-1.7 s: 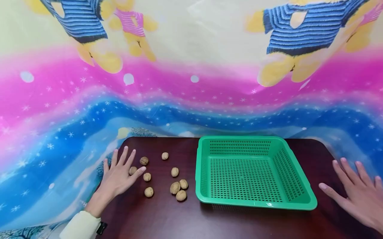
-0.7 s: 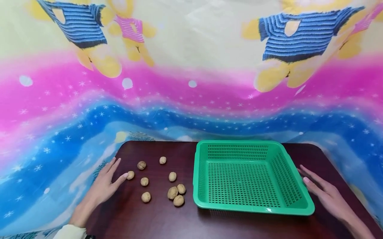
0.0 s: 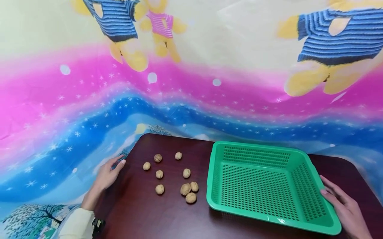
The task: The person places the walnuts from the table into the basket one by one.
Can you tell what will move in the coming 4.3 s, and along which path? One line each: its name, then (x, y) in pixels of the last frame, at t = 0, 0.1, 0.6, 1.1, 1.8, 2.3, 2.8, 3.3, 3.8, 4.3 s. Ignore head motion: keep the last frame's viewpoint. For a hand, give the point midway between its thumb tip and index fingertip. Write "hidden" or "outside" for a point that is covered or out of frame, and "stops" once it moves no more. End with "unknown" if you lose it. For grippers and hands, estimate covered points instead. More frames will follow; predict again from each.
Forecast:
light brown walnut: (147, 166) (147, 166) (147, 166) (147, 166) (147, 166) (147, 164) (157, 157) (181, 152) (213, 152) (240, 162)
left hand: (125, 158) (122, 159) (136, 161) (146, 163) (147, 166) (147, 164) (156, 156) (181, 152) (214, 152) (242, 163)

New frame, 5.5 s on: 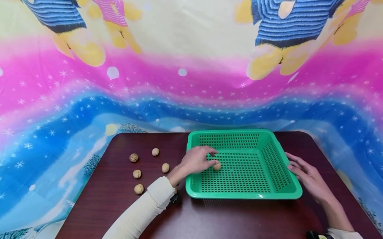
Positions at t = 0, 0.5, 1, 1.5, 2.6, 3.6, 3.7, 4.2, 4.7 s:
light brown walnut: (137, 174) (137, 174) (137, 174) (137, 174) (140, 170) (197, 155) (203, 156) (222, 164) (223, 172)
left hand: (221, 158) (221, 158) (193, 148) (154, 154) (143, 168) (200, 155) (206, 156) (225, 165) (228, 173)

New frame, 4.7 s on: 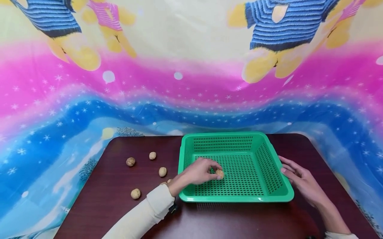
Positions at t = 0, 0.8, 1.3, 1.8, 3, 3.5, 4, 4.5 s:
large brown walnut: (162, 189) (162, 189) (162, 189) (162, 189) (160, 183) (168, 166) (190, 157) (208, 163)
left hand: (224, 176) (214, 161) (176, 164) (166, 180) (162, 182) (169, 166) (193, 157) (212, 163)

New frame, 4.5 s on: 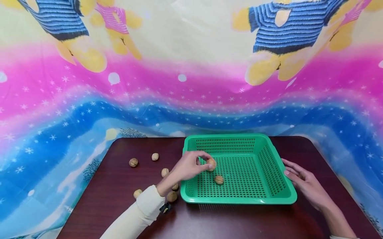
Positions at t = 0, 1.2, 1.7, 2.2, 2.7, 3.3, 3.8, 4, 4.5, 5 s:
large brown walnut: (211, 164) (221, 191) stops
light brown walnut: (175, 187) (175, 187) (175, 187) (175, 187) (175, 187) (173, 186) (171, 181) (170, 175) (172, 163) (195, 159)
left hand: (215, 164) (214, 166) (185, 164) (174, 175) (176, 182) (176, 184) (174, 178) (172, 173) (174, 162) (198, 158)

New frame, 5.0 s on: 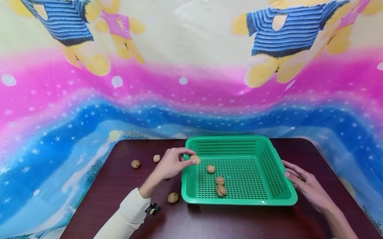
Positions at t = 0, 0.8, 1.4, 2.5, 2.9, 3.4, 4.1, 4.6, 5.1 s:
light brown walnut: (195, 160) (212, 172) (210, 191) stops
light brown walnut: (173, 198) (173, 198) (173, 198) (173, 198) (173, 198) (173, 198) (173, 197) (172, 194) (173, 181)
left hand: (199, 159) (216, 172) (216, 174) (185, 162) (176, 169) (176, 183) (176, 197) (176, 193) (176, 181)

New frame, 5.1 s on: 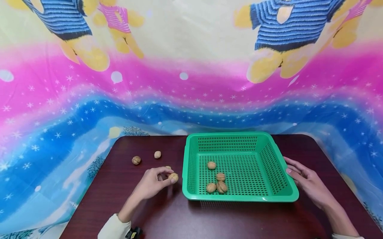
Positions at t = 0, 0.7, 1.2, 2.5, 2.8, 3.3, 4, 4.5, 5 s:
light brown walnut: (174, 178) (179, 164) (201, 160) (210, 176) stops
left hand: (177, 177) (184, 163) (206, 159) (216, 169) (216, 166) (190, 155) (146, 153) (137, 156) (137, 160)

